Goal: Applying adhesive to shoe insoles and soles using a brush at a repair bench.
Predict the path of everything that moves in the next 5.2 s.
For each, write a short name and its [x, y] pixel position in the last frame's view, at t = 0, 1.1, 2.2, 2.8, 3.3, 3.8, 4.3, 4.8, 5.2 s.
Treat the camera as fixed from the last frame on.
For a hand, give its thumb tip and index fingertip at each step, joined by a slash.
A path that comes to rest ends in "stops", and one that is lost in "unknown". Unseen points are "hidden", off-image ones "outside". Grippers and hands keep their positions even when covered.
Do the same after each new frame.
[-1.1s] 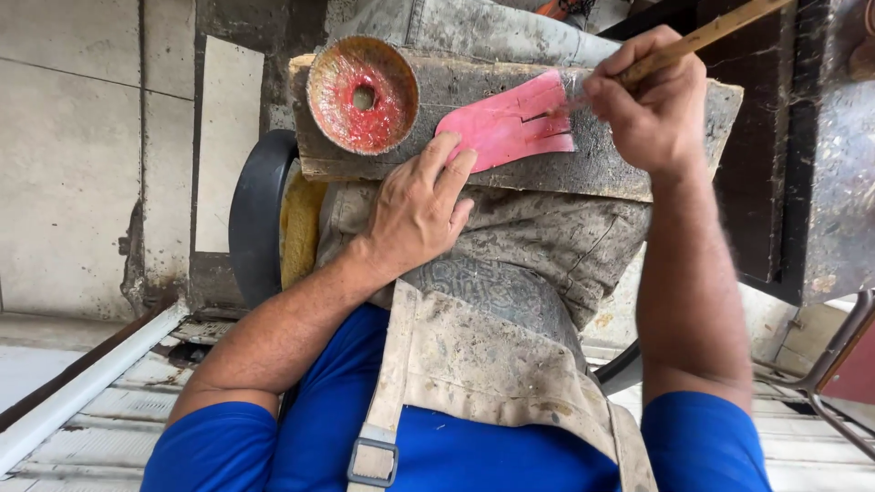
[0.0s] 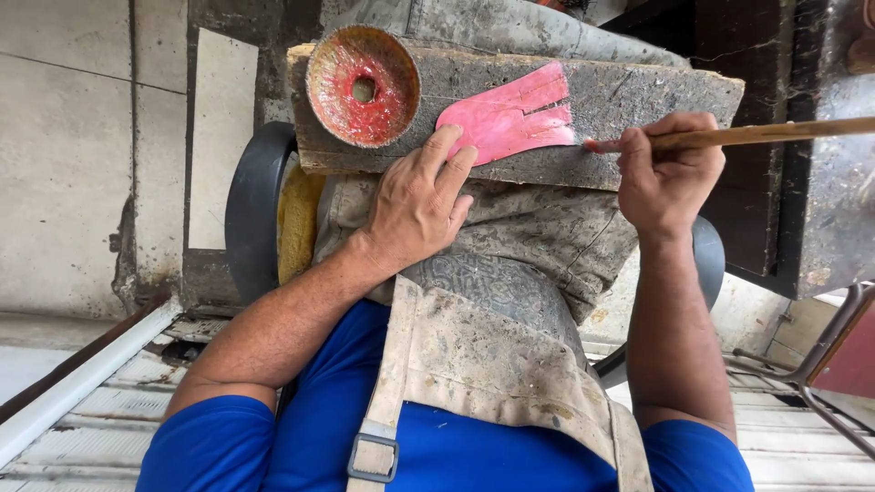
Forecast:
long wooden-handled glue brush: [738, 135] [707, 158] [604, 76] [593, 56] [669, 70] [738, 64] [751, 153] [784, 217] [719, 174]
left hand: [466, 195]/[475, 151] [460, 193]/[469, 149] [432, 206]/[429, 186] [423, 163]/[374, 93] [416, 152]/[375, 81] [511, 132]/[514, 81] [480, 156]/[519, 55] [495, 162]/[530, 56] [494, 151]/[530, 69]
right hand: [627, 119]/[649, 129] [587, 121]/[607, 131] [484, 125]/[507, 124] [470, 106]/[491, 102] [568, 63]/[596, 66] [621, 47]/[643, 57] [631, 154]/[657, 154] [665, 257]/[662, 263] [670, 249]/[669, 258]

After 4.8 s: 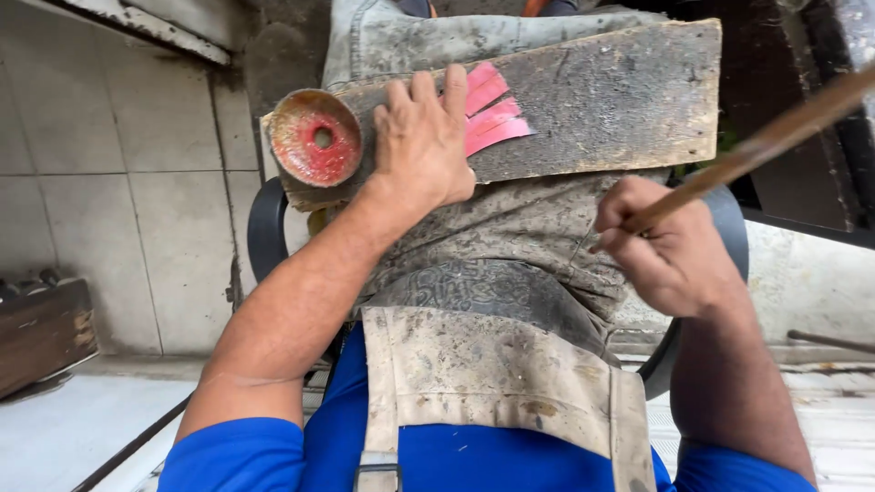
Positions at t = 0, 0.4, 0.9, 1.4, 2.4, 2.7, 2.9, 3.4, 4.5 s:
long wooden-handled glue brush: [731, 164] [644, 133] [513, 219] [567, 185] [513, 236] stops
pink slitted insole: [484, 113] [484, 113] [484, 113] [484, 113] [484, 91] [457, 43] [457, 18] [483, 14] [511, 11]
left hand: [451, 173]/[453, 70] [452, 162]/[457, 81] [420, 147]/[450, 81] [441, 159]/[453, 79] [459, 63]/[444, 67] [461, 12]/[436, 22] outside outside outside
right hand: [607, 234]/[612, 241] [615, 225]/[621, 234] [559, 287]/[567, 248] [573, 258]/[589, 245] [538, 221]/[540, 157] [540, 222]/[542, 161] [540, 220]/[544, 160] [478, 71]/[493, 57] [510, 20]/[512, 7]

